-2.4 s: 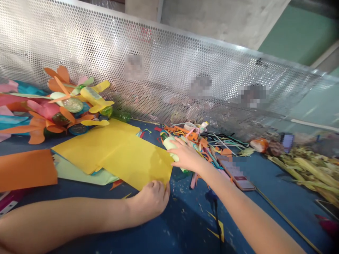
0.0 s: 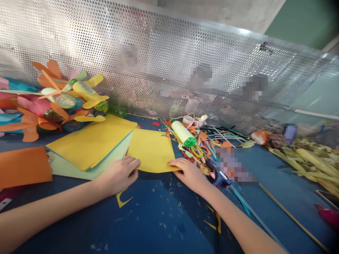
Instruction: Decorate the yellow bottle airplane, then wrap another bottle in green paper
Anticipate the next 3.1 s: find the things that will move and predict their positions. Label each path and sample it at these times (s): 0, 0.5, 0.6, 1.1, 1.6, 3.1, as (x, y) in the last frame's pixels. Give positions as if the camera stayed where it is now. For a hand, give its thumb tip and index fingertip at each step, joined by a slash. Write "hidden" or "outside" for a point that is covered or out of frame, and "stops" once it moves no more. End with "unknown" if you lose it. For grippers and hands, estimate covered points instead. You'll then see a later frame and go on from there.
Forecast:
left hand: (134, 169)/(137, 169) (134, 161)/(134, 156) (133, 160)/(134, 155) (135, 159)/(136, 154) stops
right hand: (174, 170)/(167, 167) (173, 163)/(176, 157) (174, 164)/(175, 155) (172, 162)/(176, 169) (174, 161)/(176, 162) (173, 162)/(175, 163)

